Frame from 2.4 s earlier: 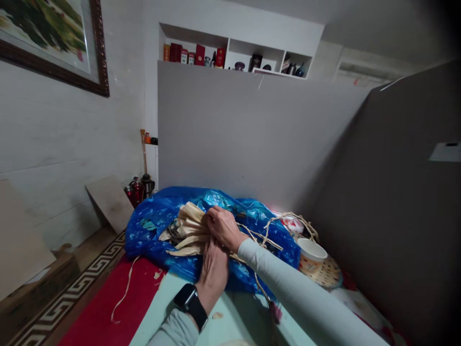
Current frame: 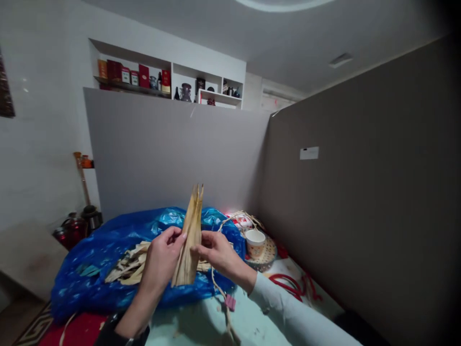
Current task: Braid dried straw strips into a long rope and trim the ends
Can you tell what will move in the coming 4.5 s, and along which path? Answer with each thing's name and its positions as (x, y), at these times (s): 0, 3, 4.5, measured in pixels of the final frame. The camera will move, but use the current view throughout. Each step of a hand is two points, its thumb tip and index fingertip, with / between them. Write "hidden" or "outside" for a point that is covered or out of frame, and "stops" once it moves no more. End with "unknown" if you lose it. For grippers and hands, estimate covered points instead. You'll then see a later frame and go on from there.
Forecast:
wide dried husk leaf: (189, 240) (356, 296) (332, 332)
braided straw rope: (215, 269) (215, 269) (235, 252)
narrow pointed straw strip: hidden (211, 292) (259, 322)
left hand: (189, 233)/(186, 239) (219, 302)/(211, 311) (252, 332)/(247, 340)
right hand: (191, 247)/(190, 250) (370, 315)/(348, 313) (252, 331)/(259, 345)

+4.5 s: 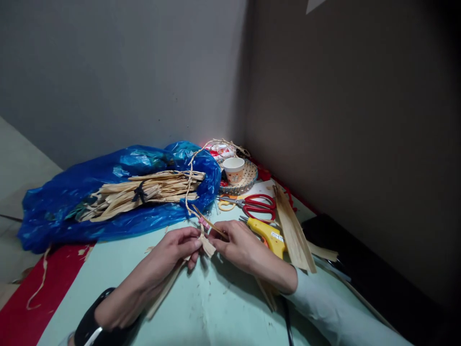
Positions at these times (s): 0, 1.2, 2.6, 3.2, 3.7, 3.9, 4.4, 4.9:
narrow pointed straw strip: (220, 234) (228, 234) (225, 234) (219, 253) (219, 251) (214, 244) (212, 242) (282, 335)
short loose straw strip: (164, 291) (196, 262) hidden (179, 278) hidden hidden hidden hidden
right hand: (211, 241)/(217, 249) (208, 243)/(216, 248) (215, 244)/(220, 251) (226, 269)/(237, 284) (221, 262)/(231, 273) (209, 248)/(214, 253) (219, 245)/(219, 252) (217, 247)/(220, 255)

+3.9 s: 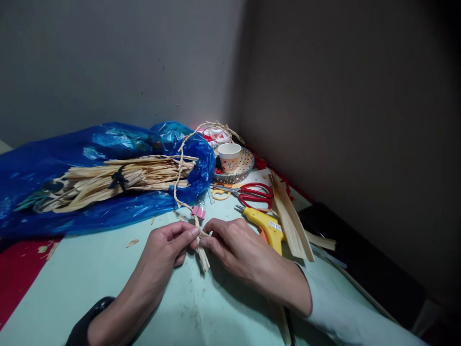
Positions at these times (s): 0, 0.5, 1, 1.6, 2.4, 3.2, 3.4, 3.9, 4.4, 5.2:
braided straw rope: (180, 165) (180, 167) (180, 166) (180, 165) (181, 166) (182, 165) (181, 162) (184, 153) (182, 164) (179, 164)
narrow pointed straw strip: (209, 236) (206, 234) (284, 330) (279, 317) (272, 303) (273, 302) (272, 302) (272, 303) (274, 304) hidden
short loose straw strip: hidden hidden hidden (189, 262) (165, 291) (164, 302) (130, 301) (230, 184) (239, 201) (239, 201)
left hand: (202, 226)/(199, 242) (203, 231)/(197, 245) (203, 235)/(200, 250) (208, 234)/(209, 248) (204, 241)/(209, 236) (197, 255)/(203, 243) (181, 249)/(183, 250) (196, 149)/(192, 136) (210, 236)/(204, 238) (211, 235)/(201, 244)
right hand: (204, 241)/(209, 246) (214, 237)/(214, 244) (212, 239)/(215, 248) (209, 246)/(211, 258) (215, 239)/(220, 254) (212, 236)/(219, 254) (212, 236)/(219, 254) (217, 244)/(219, 257) (210, 239)/(216, 254) (209, 247)/(201, 243)

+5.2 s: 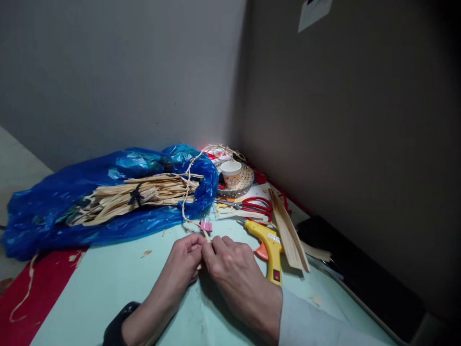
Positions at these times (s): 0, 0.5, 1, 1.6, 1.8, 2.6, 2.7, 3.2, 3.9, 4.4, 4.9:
narrow pointed straw strip: hidden hidden (244, 298) (194, 306) (183, 309) (189, 341) (187, 339) (177, 333) (163, 325) (176, 324) (167, 311)
left hand: (215, 245)/(207, 254) (212, 244)/(207, 256) (206, 244)/(199, 249) (207, 249)/(199, 244) (207, 248)/(196, 245) (204, 254)/(206, 263) (205, 258)/(209, 264) (199, 257)/(205, 261) (199, 250)/(197, 260) (202, 247)/(200, 253) (204, 245)/(197, 253)
right hand: (213, 257)/(207, 254) (217, 263)/(206, 262) (213, 254)/(201, 265) (200, 252)/(204, 264) (199, 252)/(203, 261) (209, 252)/(206, 260) (207, 253)/(203, 258) (202, 247)/(201, 257) (199, 249)/(204, 259) (199, 245)/(198, 256) (200, 246)/(201, 249)

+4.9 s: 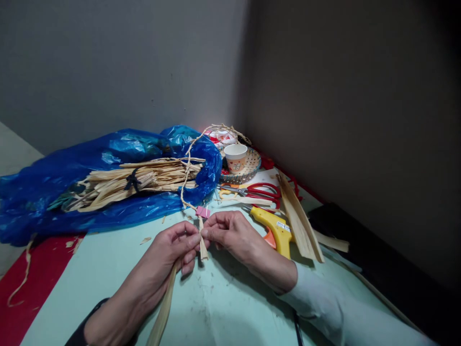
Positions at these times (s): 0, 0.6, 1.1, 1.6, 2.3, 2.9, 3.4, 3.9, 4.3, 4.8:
wide dried husk leaf: (300, 220) (300, 220) (300, 220) (300, 220) (307, 195) (274, 241) (240, 269) (239, 273) stops
narrow pointed straw strip: (166, 303) (171, 312) (169, 314) (174, 300) (170, 305) (175, 302) (176, 308) (176, 315) stops
left hand: (206, 233)/(198, 241) (211, 239)/(204, 244) (211, 236)/(202, 246) (209, 235)/(204, 242) (205, 234)/(199, 246) (206, 234)/(203, 239) (205, 234)/(199, 237) (209, 239)/(209, 238) (211, 241)/(210, 241) (215, 239)/(209, 250)
right hand: (202, 234)/(203, 238) (209, 242)/(209, 257) (205, 238)/(209, 250) (209, 241)/(209, 257) (307, 176)/(302, 169) (251, 214)/(248, 214) (213, 234)/(224, 244) (212, 235)/(219, 240) (219, 240)/(228, 247) (218, 242)/(229, 248)

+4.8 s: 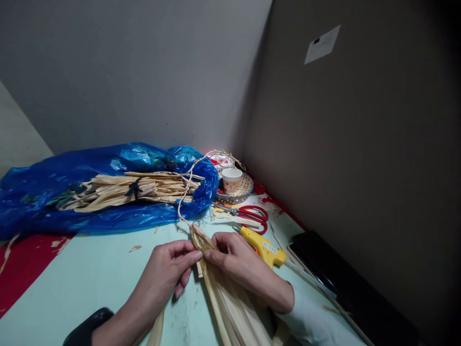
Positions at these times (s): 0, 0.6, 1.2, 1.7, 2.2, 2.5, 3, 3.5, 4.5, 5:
wide dried husk leaf: (227, 293) (220, 295) (267, 239) (347, 188) (273, 224) stops
narrow pointed straw strip: (156, 329) (158, 331) (155, 338) (154, 337) (156, 335) (160, 323) (159, 316) (162, 321) (160, 328) (160, 332)
long thin straw strip: hidden (204, 293) (227, 243) (240, 294) (246, 324) (250, 292) (215, 232) (200, 253) (206, 251) (205, 250)
left hand: (206, 250)/(198, 263) (203, 250)/(195, 266) (203, 251)/(197, 264) (203, 250)/(195, 264) (202, 247)/(198, 259) (199, 243)/(196, 234) (201, 246)/(196, 250) (201, 246)/(196, 253) (205, 252)/(202, 256) (207, 250)/(201, 256)
right hand: (208, 255)/(217, 262) (206, 246)/(214, 254) (277, 188)/(283, 193) (346, 134)/(344, 131) (207, 260)/(205, 262) (223, 240)/(221, 242) (219, 232)/(220, 252) (208, 254)/(210, 262) (214, 255)/(212, 261) (212, 256)/(214, 263)

